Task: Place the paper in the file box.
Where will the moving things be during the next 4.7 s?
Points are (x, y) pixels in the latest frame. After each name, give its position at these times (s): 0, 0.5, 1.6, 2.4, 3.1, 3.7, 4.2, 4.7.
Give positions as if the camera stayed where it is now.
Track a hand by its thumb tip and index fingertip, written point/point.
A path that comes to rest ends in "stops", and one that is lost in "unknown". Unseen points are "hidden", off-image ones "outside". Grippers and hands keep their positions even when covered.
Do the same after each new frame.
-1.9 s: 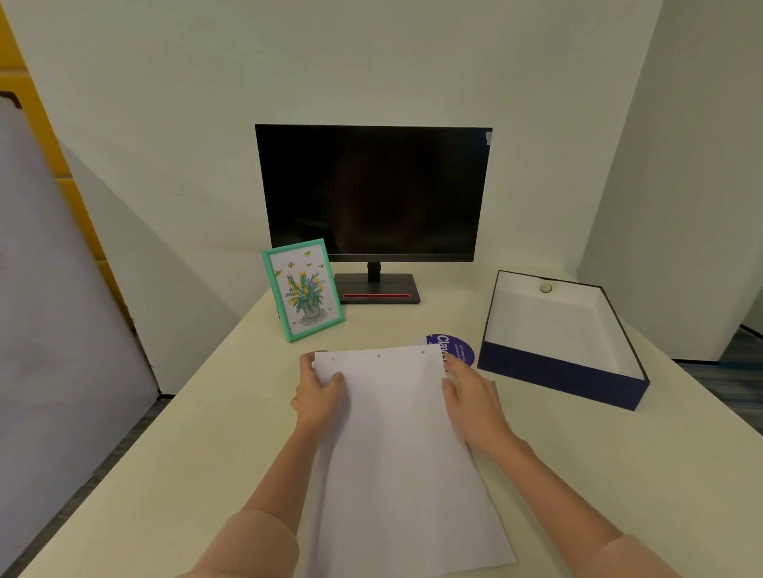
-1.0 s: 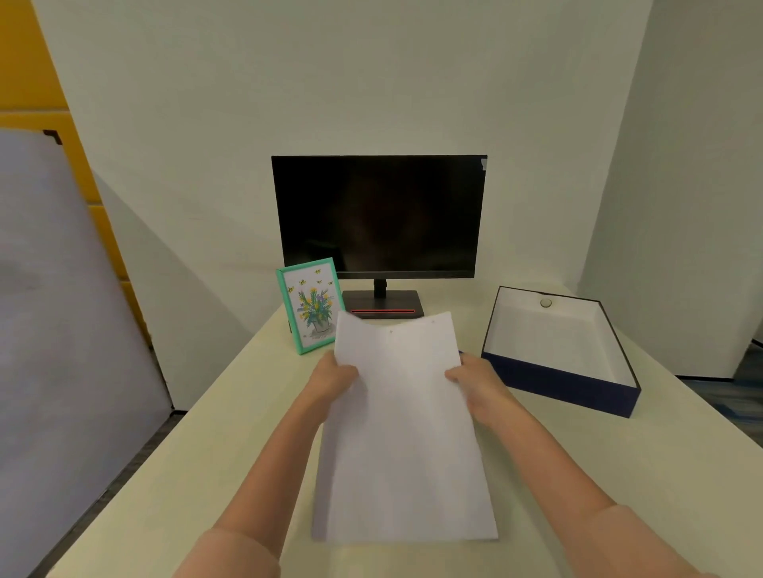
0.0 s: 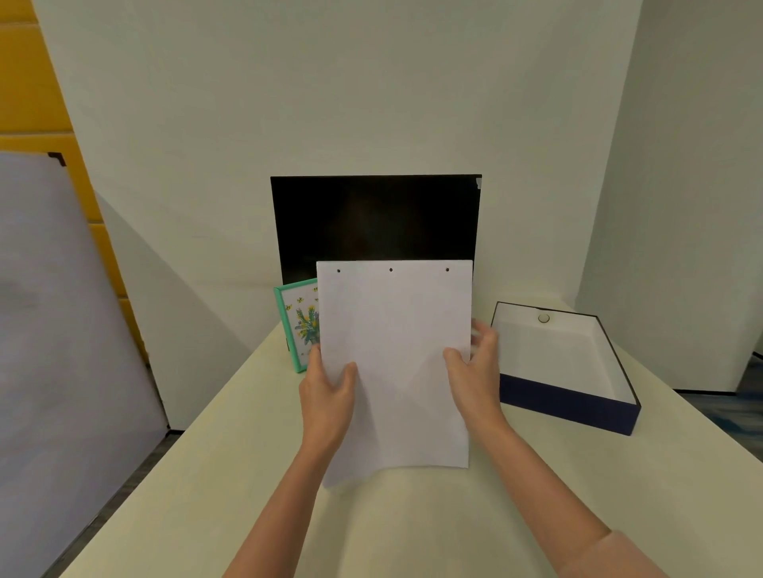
stack of white hole-punched paper: (396, 367) (407, 356) (394, 389) (393, 339) (399, 362) (411, 336) (526, 317) (551, 348)
left hand: (352, 361)/(341, 339) (364, 321)/(358, 312) (307, 353)/(298, 338) (397, 296)/(396, 285) (354, 354)/(351, 340) (363, 382)/(360, 362) (469, 331)/(483, 331) (499, 354)/(514, 353)
right hand: (451, 349)/(467, 322) (450, 287)/(437, 276) (469, 386)/(468, 357) (480, 355)/(496, 336) (446, 364)/(444, 346) (467, 403)/(458, 375) (587, 365)/(600, 339) (601, 373)/(598, 365)

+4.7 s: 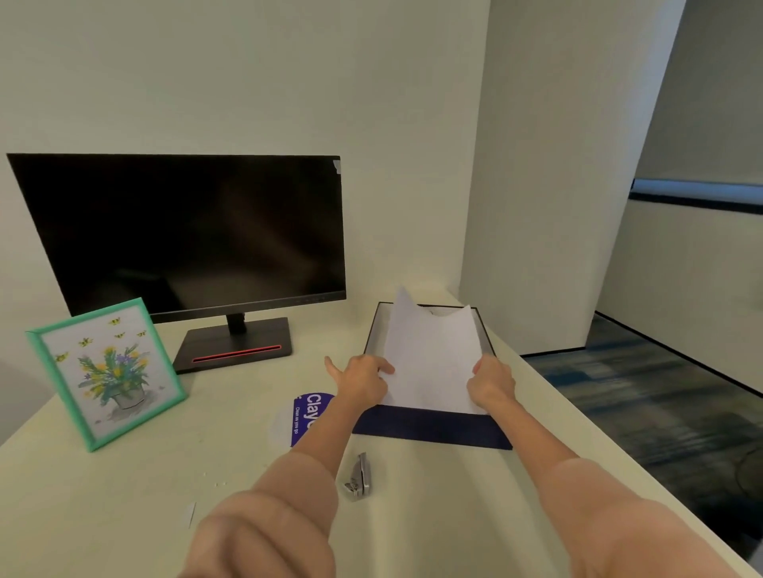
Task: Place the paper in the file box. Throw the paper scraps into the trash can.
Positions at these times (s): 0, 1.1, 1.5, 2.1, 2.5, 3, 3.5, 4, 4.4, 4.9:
thin white paper scrap: (191, 514) (191, 514) (191, 514) (191, 514) (191, 514) (191, 514) (193, 534) (195, 555) (197, 572) hidden
left hand: (375, 376)/(393, 370) (137, 444)/(134, 422) (73, 541)/(68, 503) (60, 540)/(66, 504) (55, 537)/(67, 502) (71, 526)/(96, 497) (191, 471)/(199, 447) outside/(145, 538) outside outside
right hand: (481, 381)/(479, 370) (303, 453)/(304, 434) (264, 488)/(268, 447) (209, 444)/(212, 422) (184, 417)/(169, 423) (245, 443)/(218, 445) (245, 478)/(217, 476) (170, 499)/(151, 505) (192, 568)/(173, 559) outside

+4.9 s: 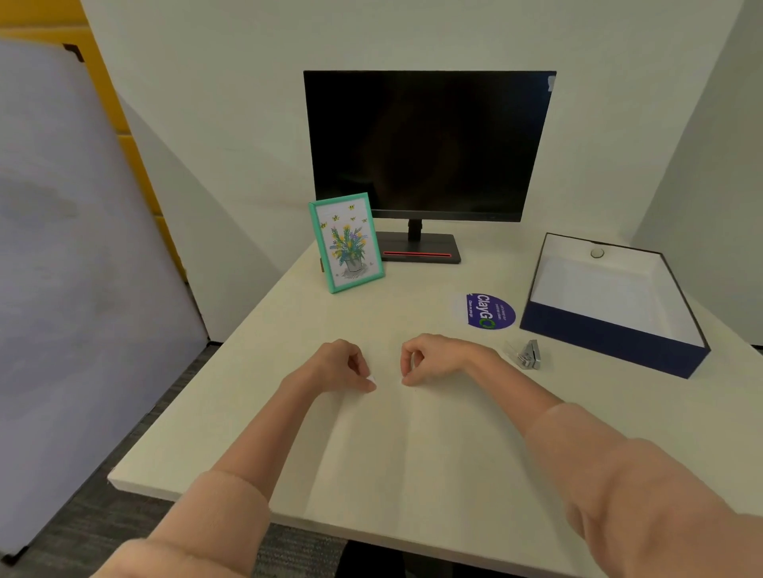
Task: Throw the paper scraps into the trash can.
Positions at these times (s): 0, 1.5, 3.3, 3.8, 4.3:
left hand: (374, 387)/(366, 376) outside unknown
right hand: (403, 381)/(403, 373) outside outside outside outside

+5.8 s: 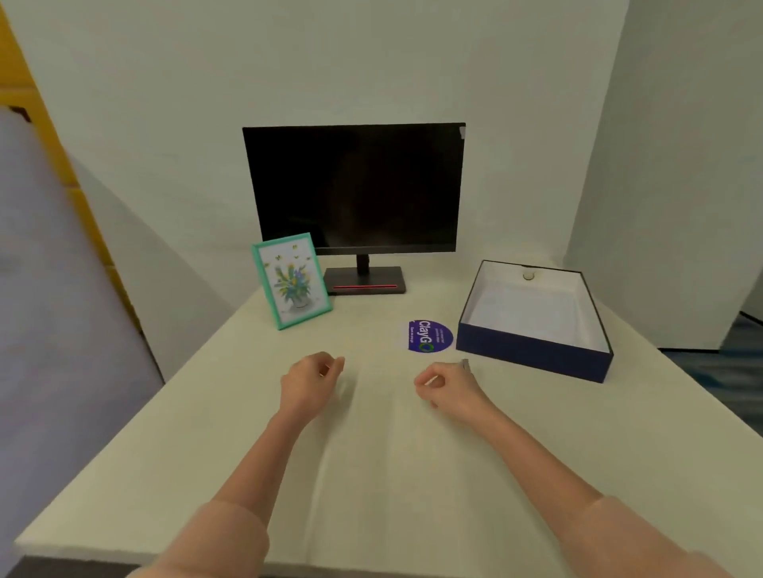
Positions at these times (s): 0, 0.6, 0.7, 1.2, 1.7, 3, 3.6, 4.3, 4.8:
left hand: (340, 358)/(339, 375) (319, 367)/(323, 379) (321, 369)/(323, 380) (329, 372)/(338, 370) (334, 379)/(340, 383) (351, 392)/(343, 386) (348, 396)/(341, 392) (334, 396)/(332, 392) (338, 408)/(340, 400)
right hand: (418, 391)/(417, 391) (408, 407)/(412, 405) (408, 404)/(411, 402) (377, 395)/(368, 398) (370, 398)/(369, 395) (365, 405)/(365, 399) (356, 410)/(354, 399) (363, 406)/(360, 403) (364, 401)/(361, 398)

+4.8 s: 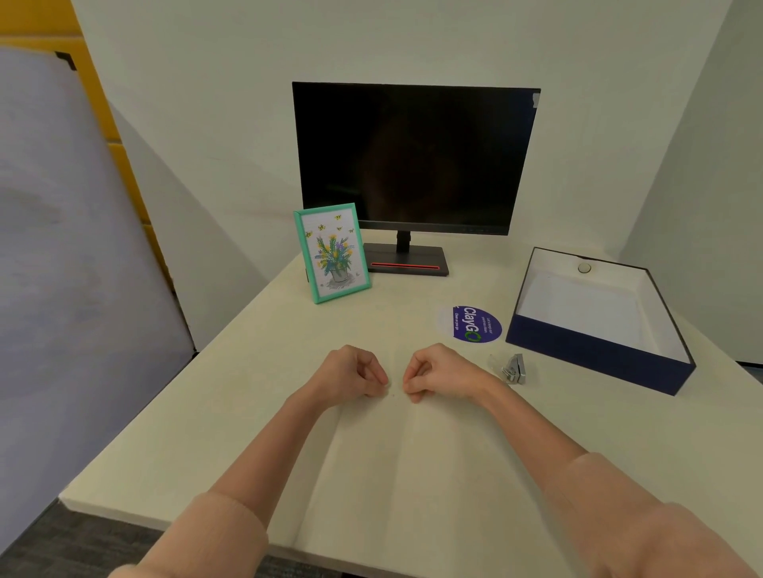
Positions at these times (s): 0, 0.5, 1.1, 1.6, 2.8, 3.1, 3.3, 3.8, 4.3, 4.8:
left hand: (382, 393)/(385, 385) (387, 390)/(395, 386) (386, 385)/(389, 386) (371, 379)/(370, 378) (433, 371)/(432, 369) (599, 394)/(594, 390) outside outside outside outside
right hand: (409, 389)/(406, 385) (412, 393)/(402, 392) (411, 394)/(401, 394) (408, 395)/(398, 399) (454, 374)/(452, 373) (620, 386)/(619, 384) outside outside outside outside

